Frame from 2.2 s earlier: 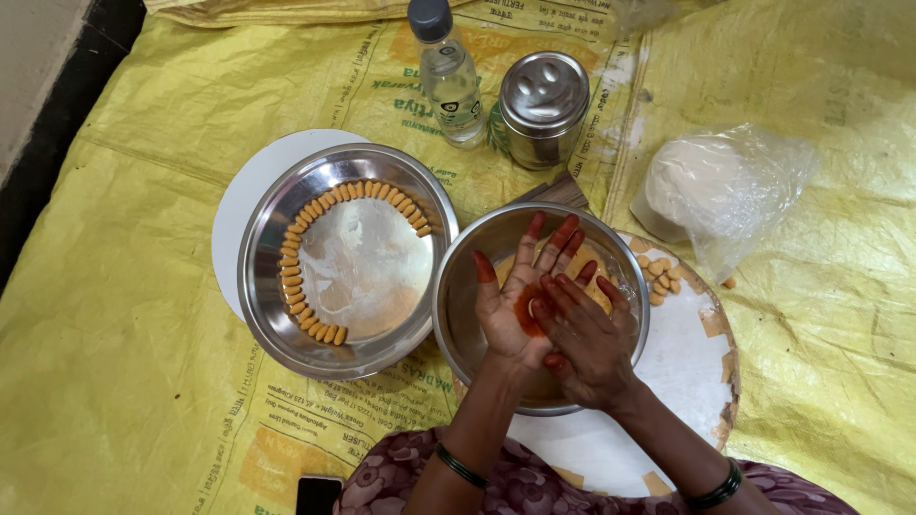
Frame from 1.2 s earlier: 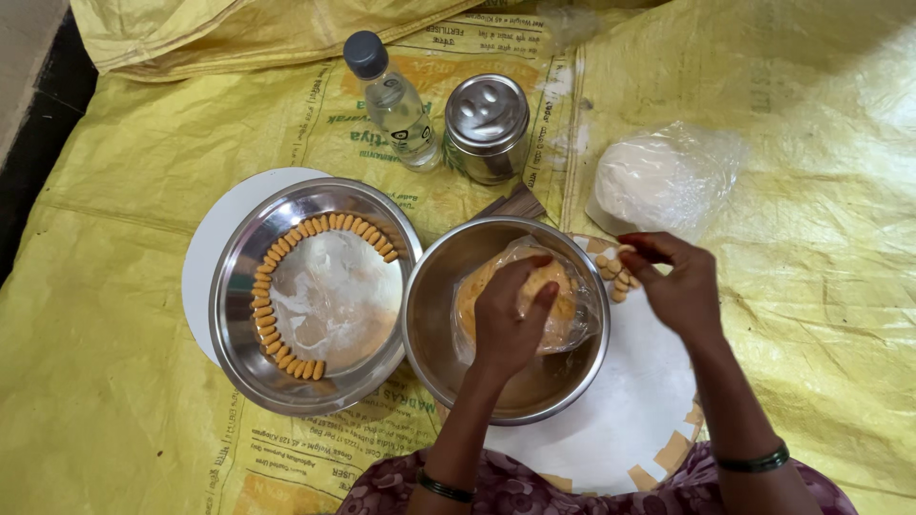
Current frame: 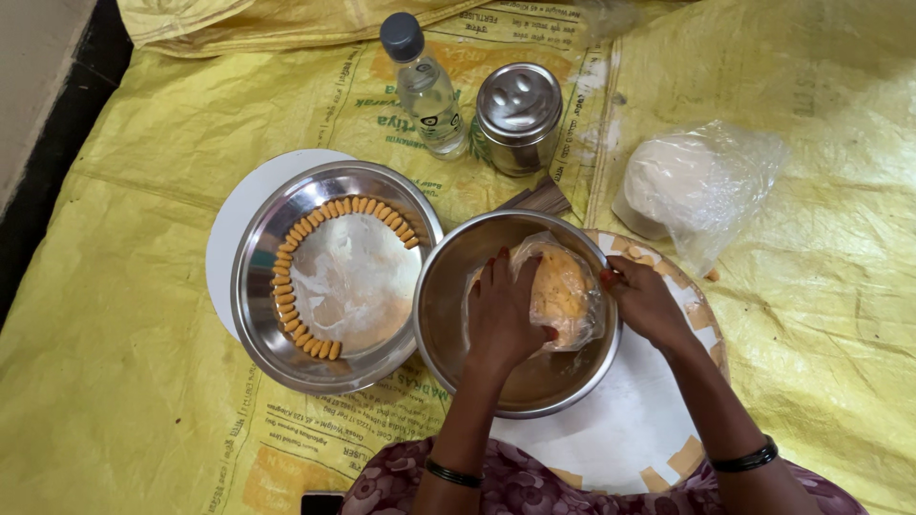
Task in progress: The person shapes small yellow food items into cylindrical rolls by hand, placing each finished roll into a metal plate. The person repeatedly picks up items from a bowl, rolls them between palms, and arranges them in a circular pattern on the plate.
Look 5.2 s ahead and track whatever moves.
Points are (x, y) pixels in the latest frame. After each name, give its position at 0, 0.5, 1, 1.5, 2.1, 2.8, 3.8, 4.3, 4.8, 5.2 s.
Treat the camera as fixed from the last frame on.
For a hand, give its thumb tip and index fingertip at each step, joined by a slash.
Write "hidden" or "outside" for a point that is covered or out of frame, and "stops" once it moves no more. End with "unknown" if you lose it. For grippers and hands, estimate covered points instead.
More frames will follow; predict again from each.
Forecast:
left hand: (555, 338)/(535, 255) (520, 344)/(528, 258) (527, 351)/(529, 260) (529, 350)/(529, 257) (531, 351)/(531, 257) (531, 353)/(531, 259) (545, 342)/(537, 262) (541, 307)/(539, 265) (568, 293)/(564, 284) (552, 293)/(564, 280)
right hand: (604, 272)/(597, 279) (549, 308)/(537, 287) (537, 313)/(533, 292) (547, 303)/(544, 287) (553, 305)/(541, 289) (555, 303)/(548, 292) (564, 301)/(553, 288) (583, 282)/(569, 270) (578, 292)/(577, 277) (578, 291)/(574, 270)

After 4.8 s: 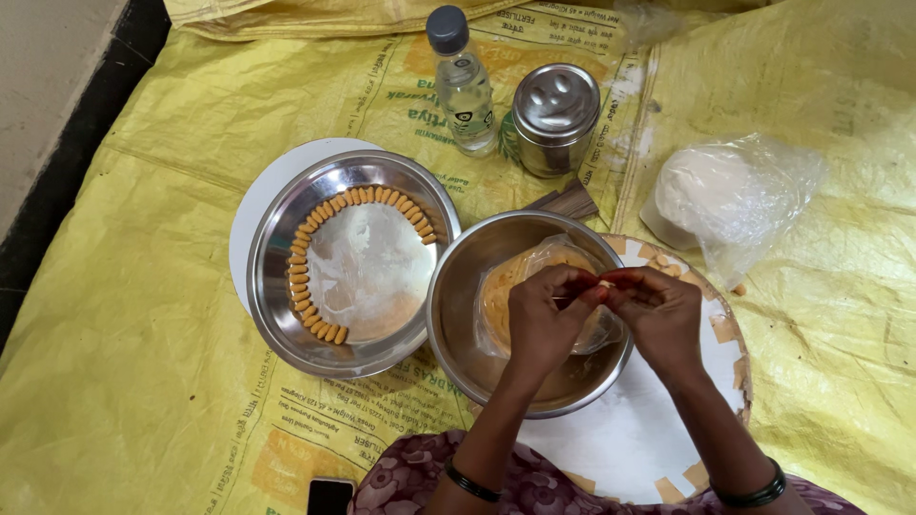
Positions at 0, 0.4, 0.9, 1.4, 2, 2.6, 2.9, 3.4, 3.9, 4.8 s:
left hand: (599, 290)/(594, 281) (582, 289)/(595, 277) (583, 282)/(583, 262) (594, 286)/(579, 263) (594, 293)/(584, 259) (591, 287)/(574, 257) (593, 288)/(579, 261) (592, 286)/(577, 256) (593, 285)/(574, 253) (593, 290)/(572, 249)

